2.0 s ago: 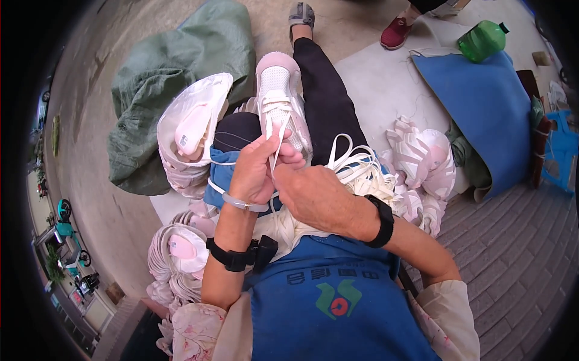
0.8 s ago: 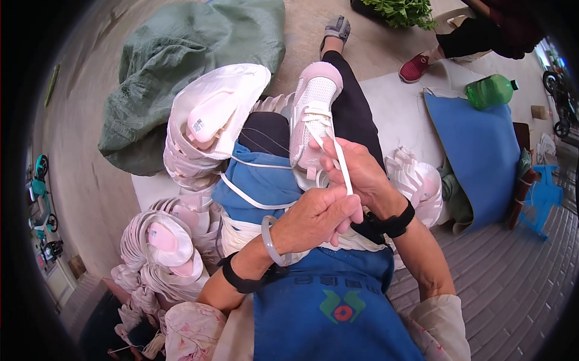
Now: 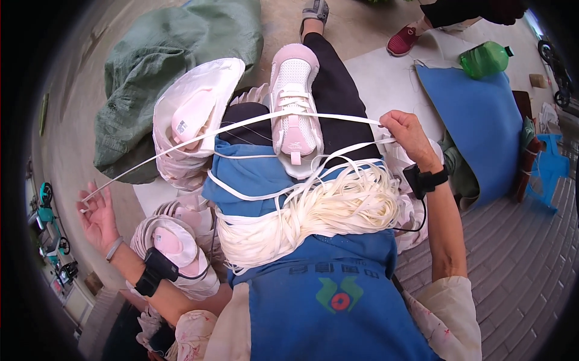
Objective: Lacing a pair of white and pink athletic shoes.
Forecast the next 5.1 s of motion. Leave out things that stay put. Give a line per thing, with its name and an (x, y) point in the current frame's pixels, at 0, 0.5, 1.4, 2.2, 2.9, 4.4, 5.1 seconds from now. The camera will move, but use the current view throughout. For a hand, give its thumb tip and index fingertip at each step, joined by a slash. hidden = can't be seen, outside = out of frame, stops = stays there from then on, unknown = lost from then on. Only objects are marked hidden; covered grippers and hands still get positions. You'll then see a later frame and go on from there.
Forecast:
left hand: (81, 208)/(80, 201) (215, 111)/(224, 102) (254, 127)/(256, 115) (264, 109)/(259, 108) (261, 122)/(256, 119) (269, 116)/(265, 121) (277, 132)/(264, 118)
right hand: (380, 118)/(378, 128) (355, 111)/(354, 104) (336, 166)/(336, 158) (346, 152)/(342, 145) (340, 142)/(341, 140) (314, 114)/(320, 117) (310, 134)/(319, 123)

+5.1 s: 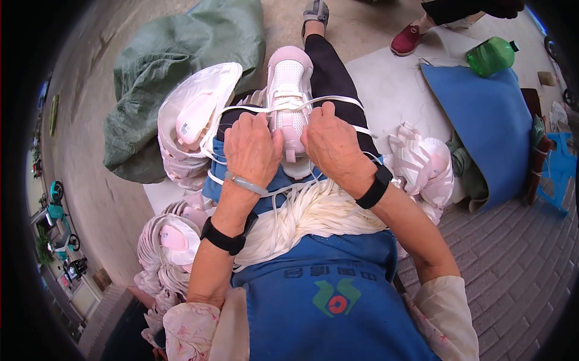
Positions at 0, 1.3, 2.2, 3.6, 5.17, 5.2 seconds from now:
white and pink athletic shoe: (289, 108) (291, 109) (288, 96) (290, 105) stops
white shoelace: (289, 106) (290, 100) (308, 103) (289, 103) (285, 100) (285, 100)
left hand: (275, 132)/(263, 118) (272, 113)/(271, 108) (268, 124)/(269, 116) (266, 142)/(270, 138) (273, 119)/(272, 114) (275, 120)/(274, 115)
right hand: (309, 133)/(318, 122) (308, 121)/(308, 114) (268, 180)/(270, 174) (336, 133)/(328, 131) (298, 118)/(302, 118) (299, 118)/(302, 118)

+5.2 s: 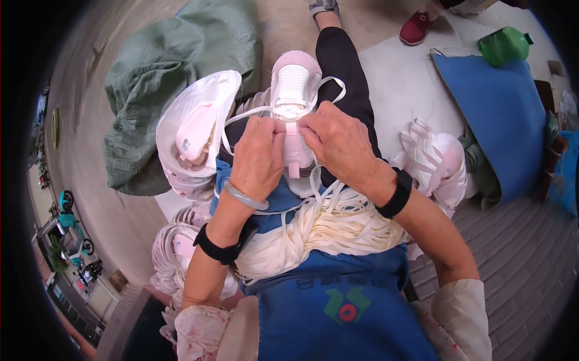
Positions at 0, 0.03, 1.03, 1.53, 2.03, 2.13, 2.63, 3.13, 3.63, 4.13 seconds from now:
white shoelace: (289, 112) (290, 112) (291, 108) (294, 109) (290, 110) (291, 110) (292, 112) (295, 115) (302, 133) (303, 133)
left hand: (278, 134)/(276, 128) (280, 134)/(278, 128) (280, 132)/(280, 127) (283, 135)/(283, 130) (279, 135)/(278, 129) (280, 136)/(279, 132) (281, 136)/(279, 131) (300, 146)/(302, 132) (395, 215)/(416, 200) (372, 236)/(373, 237)
right hand: (306, 132)/(310, 131) (306, 132)/(309, 131) (310, 130)/(311, 125) (309, 130)/(311, 126) (306, 126)/(308, 126) (306, 128)/(309, 128) (307, 138)/(305, 131) (339, 130)/(339, 130) (360, 122)/(342, 120) (309, 141)/(311, 127)

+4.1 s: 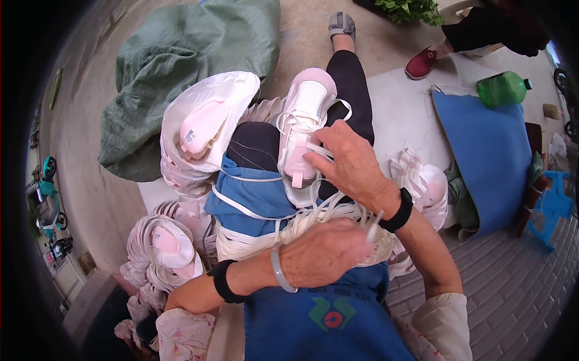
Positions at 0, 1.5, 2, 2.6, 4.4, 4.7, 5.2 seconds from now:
white shoelace: (313, 146) (304, 131) (311, 147) (304, 125) (320, 142) (326, 145) (330, 152)
left hand: (366, 247)/(365, 249) (282, 122)/(277, 127) (288, 139)/(285, 134) (289, 135)/(287, 129) (297, 130)/(281, 133) (303, 133)/(284, 134) (296, 128)/(281, 133)
right hand: (314, 155)/(318, 142) (321, 170)/(330, 172) (350, 211)/(359, 209) (315, 146)/(316, 136) (341, 159)/(347, 157) (350, 177)/(361, 175) (526, 316)/(521, 307)

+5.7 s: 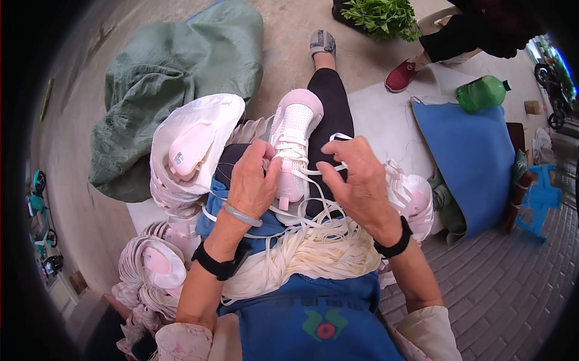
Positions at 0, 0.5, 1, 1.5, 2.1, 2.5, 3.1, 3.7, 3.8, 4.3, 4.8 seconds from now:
white shoelace: (307, 168) (302, 163) (302, 164) (299, 170) (312, 177) (289, 157) (299, 172) (296, 165) (297, 165) (293, 158) (290, 146)
left hand: (279, 158)/(270, 155) (282, 155)/(270, 156) (282, 151)/(266, 156) (280, 154)/(264, 156) (249, 182)/(252, 188) (323, 222)/(327, 215) (312, 214)/(310, 230) (278, 162)/(277, 157) stops
right hand: (326, 165)/(329, 153) (306, 165)/(315, 166) (312, 178)/(322, 175) (320, 197)/(321, 195) (368, 163)/(362, 155) (330, 153)/(294, 158) (303, 206)/(304, 203) (311, 174)/(310, 169) (309, 174)/(309, 169) (305, 169)/(309, 167) (300, 163)/(302, 162)

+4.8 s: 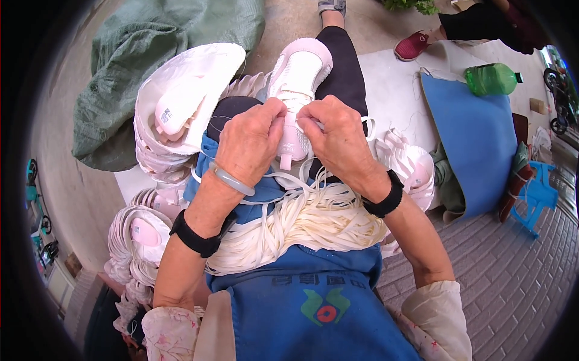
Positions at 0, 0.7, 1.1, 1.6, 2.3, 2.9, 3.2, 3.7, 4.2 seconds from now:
white shoelace: (295, 101) (292, 95) (291, 96) (292, 96) (293, 119) (286, 123) (292, 124) (287, 120) (288, 115)
left hand: (278, 121)/(278, 114) (278, 120)/(278, 114) (272, 119)/(269, 115) (270, 118)/(271, 112) (239, 138)/(233, 152) unknown
right hand: (306, 120)/(308, 120) (307, 121)/(308, 118) (306, 124)/(306, 120) (297, 124)/(297, 114) (305, 170)/(304, 153) (357, 174)/(338, 184) (421, 129)/(404, 145) (316, 140)/(326, 125) (312, 138)/(319, 129)

